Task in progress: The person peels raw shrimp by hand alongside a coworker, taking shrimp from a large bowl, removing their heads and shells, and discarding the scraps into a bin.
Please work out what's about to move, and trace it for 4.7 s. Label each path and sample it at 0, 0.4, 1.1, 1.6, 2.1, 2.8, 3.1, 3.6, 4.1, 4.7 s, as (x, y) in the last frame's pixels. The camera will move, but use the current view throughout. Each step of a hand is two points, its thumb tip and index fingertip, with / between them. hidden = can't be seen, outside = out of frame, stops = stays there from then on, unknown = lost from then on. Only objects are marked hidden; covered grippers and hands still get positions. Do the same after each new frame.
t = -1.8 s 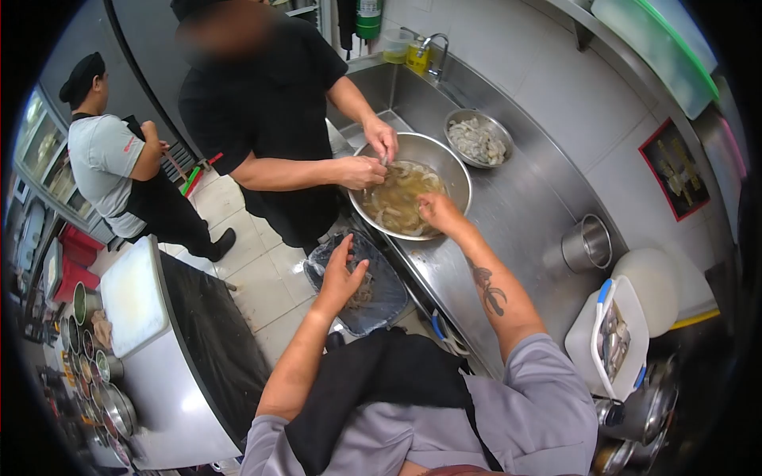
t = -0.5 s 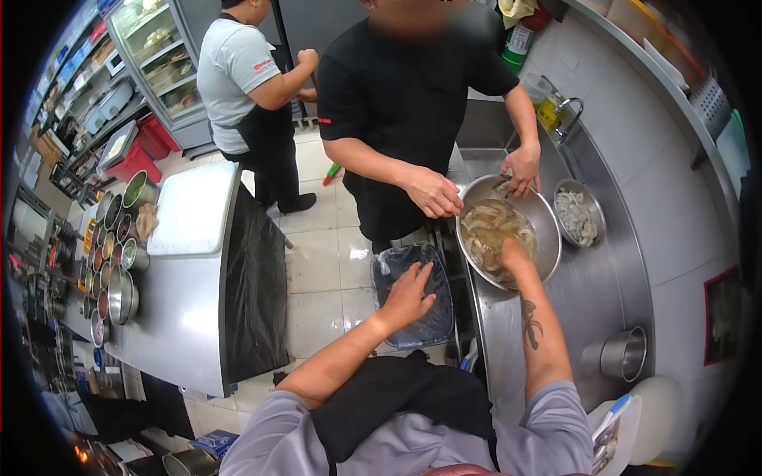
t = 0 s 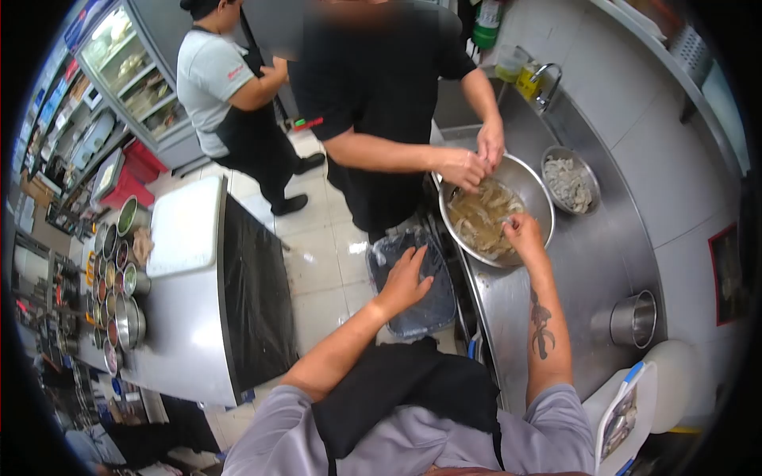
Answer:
raw grey shrimp: (507, 223) (526, 204) (459, 263) (460, 266) (462, 262) (469, 256) (458, 266) (454, 273) (450, 276) (447, 270)
left hand: (430, 279)/(424, 247) (443, 275)/(436, 243) (455, 278)/(455, 261) (450, 275)/(451, 268) (454, 267)/(457, 260) (436, 258)/(439, 259) (444, 259)/(447, 261) (453, 279)/(453, 270) (442, 273)/(446, 269) (432, 274)/(438, 271)
right hand: (506, 224)/(510, 223) (523, 209)/(526, 202) (457, 268)/(459, 263) (460, 270)/(460, 267) (467, 264)/(468, 258) (476, 259)/(475, 255) (463, 267)/(462, 263) (455, 275)/(453, 272) (453, 276)/(453, 270) (450, 265)/(451, 262)

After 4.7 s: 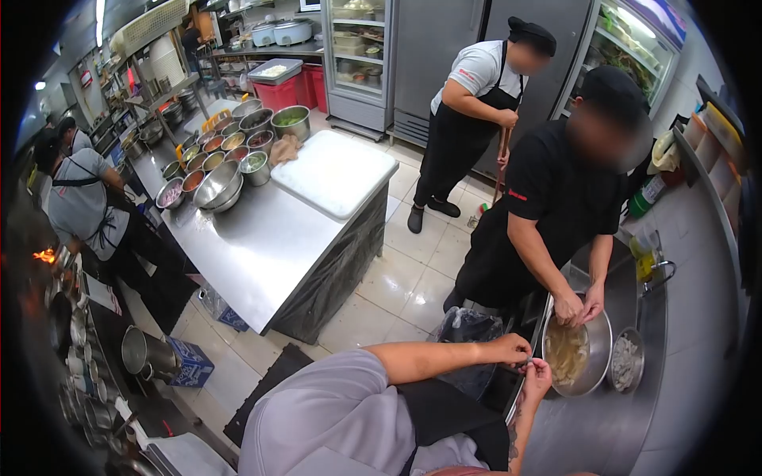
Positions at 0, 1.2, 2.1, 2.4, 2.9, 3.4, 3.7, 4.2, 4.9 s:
left hand: (524, 358)/(526, 359) (538, 358)/(542, 355) (540, 347)/(538, 349) (539, 341)/(537, 343) (534, 362)/(536, 361) (523, 364)/(528, 357) (519, 359)/(523, 351) (515, 359)/(516, 353) (520, 354)/(521, 350)
right hand: (531, 361)/(533, 360) (546, 363)/(548, 360) (533, 365)/(529, 365) (530, 366)/(526, 367) (540, 364)/(538, 362) (625, 380)/(630, 377) (563, 359)/(565, 353) (556, 361)/(558, 360) (573, 361)/(574, 365)

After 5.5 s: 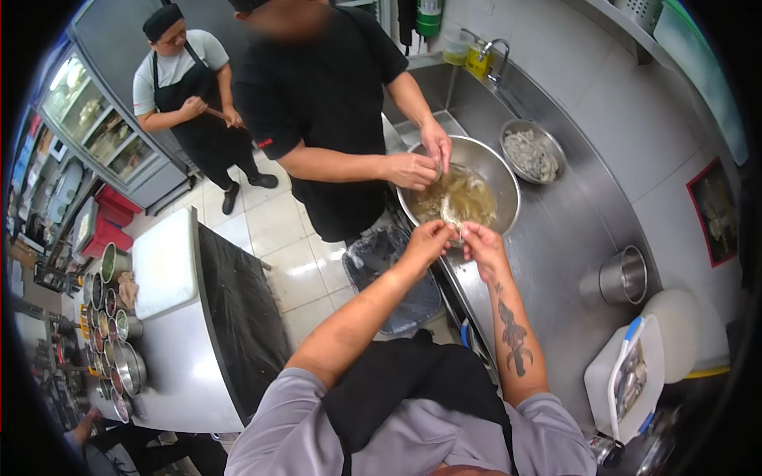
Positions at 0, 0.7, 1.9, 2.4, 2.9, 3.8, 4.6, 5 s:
raw grey shrimp: (454, 226) (442, 245) (430, 259) (436, 259) (430, 263) (417, 258) (420, 249) (419, 247)
left hand: (453, 225)/(455, 233) (436, 254)/(435, 246) (422, 261)/(422, 257) (413, 269)/(410, 251) (424, 268)/(426, 259) (407, 253)/(413, 250) (422, 255)/(419, 256) (421, 250)/(422, 252)
right hand: (463, 230)/(458, 226) (455, 250)/(455, 235) (438, 267)/(444, 269) (443, 265)/(449, 267) (430, 265)/(434, 266) (424, 259)/(422, 257) (427, 256)/(426, 254) (426, 257)/(424, 261)

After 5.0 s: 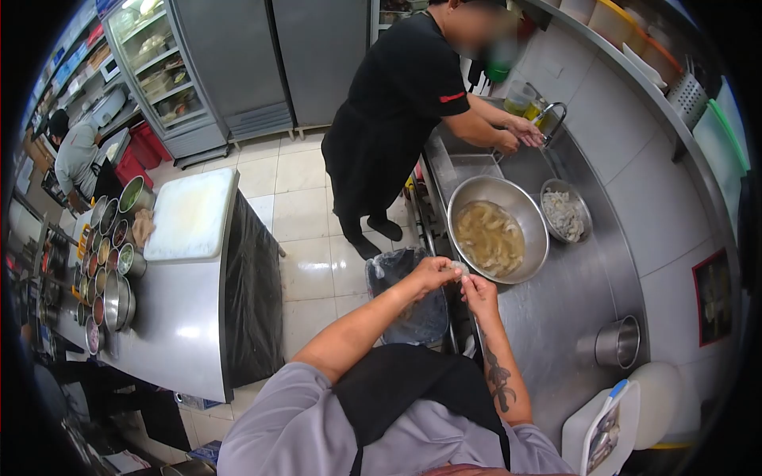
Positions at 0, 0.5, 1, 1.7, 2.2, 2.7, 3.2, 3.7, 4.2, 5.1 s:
raw grey shrimp: (460, 268) (459, 269) (455, 264) (483, 278) hidden hidden hidden hidden hidden hidden
raw grey shrimp: hidden hidden hidden hidden hidden hidden hidden (479, 254) (459, 271) (455, 275)
left hand: (462, 270)/(460, 273) (461, 264)/(463, 267) (452, 250)/(456, 255) (464, 278)/(463, 277) (452, 275)/(452, 274) (437, 274)/(437, 271) (450, 274)/(450, 268) (476, 263)/(476, 249) (454, 271)/(457, 264) (435, 269)/(434, 272)
right hand: (463, 279)/(459, 281) (464, 277)/(458, 284) (461, 283)/(458, 289) (493, 276)/(491, 278) (508, 247)/(506, 238) (474, 257)/(475, 251) (494, 246)/(493, 238) (484, 258)/(478, 248) (465, 277)/(461, 277) (463, 279)/(464, 279)

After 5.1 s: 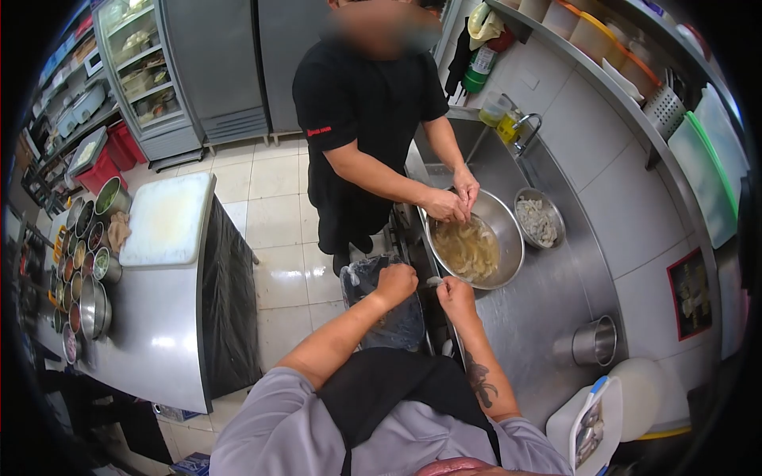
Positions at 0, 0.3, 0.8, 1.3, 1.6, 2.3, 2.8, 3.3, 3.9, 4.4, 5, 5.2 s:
raw grey shrimp: (433, 281) (438, 283) (437, 283) (437, 282) (434, 279) (440, 271) (437, 273) (435, 269) (432, 268) (433, 261) hidden hidden
left hand: (414, 275)/(412, 278) (431, 285)/(436, 273) (435, 286)/(437, 282) (432, 282)/(436, 280) (424, 278)/(429, 276) (434, 271)/(439, 267) (430, 272)/(438, 272) (436, 269)/(434, 273) (431, 263)/(434, 264) (433, 263)/(431, 263) (438, 278)/(439, 278) (431, 281)/(431, 277)
right hand: (442, 285)/(443, 284) (441, 286)/(442, 286) (440, 283)/(440, 283) (438, 283)/(437, 283) (441, 280)/(438, 278) (445, 275)/(440, 272) (443, 275)/(437, 274) (441, 276)/(436, 277) (434, 280)/(430, 286) (427, 294)/(430, 290) (544, 238)/(546, 232) (515, 244)/(515, 240)

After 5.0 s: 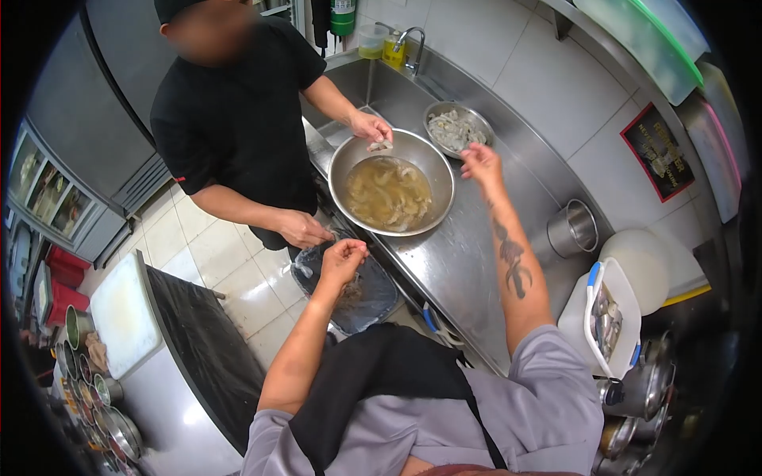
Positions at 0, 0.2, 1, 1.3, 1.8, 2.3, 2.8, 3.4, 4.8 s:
raw grey shrimp: hidden hidden hidden hidden (393, 210) (371, 232) (363, 240) (355, 247) (357, 248)
left hand: (365, 247)/(366, 246) (360, 252)/(359, 248) (354, 263)/(350, 254) (354, 265)/(352, 255) (372, 234)/(377, 234) (375, 241)/(375, 238) (365, 247)/(367, 240) (350, 248)/(348, 246) (347, 249)/(353, 243)
right hand: (464, 153)/(465, 145) (437, 170)/(436, 165) (394, 208)/(390, 195) (395, 202)/(399, 205) (401, 213)/(399, 207) (378, 253)/(374, 236) (375, 242)/(373, 235) (367, 253)/(371, 253) (361, 252)/(359, 247)

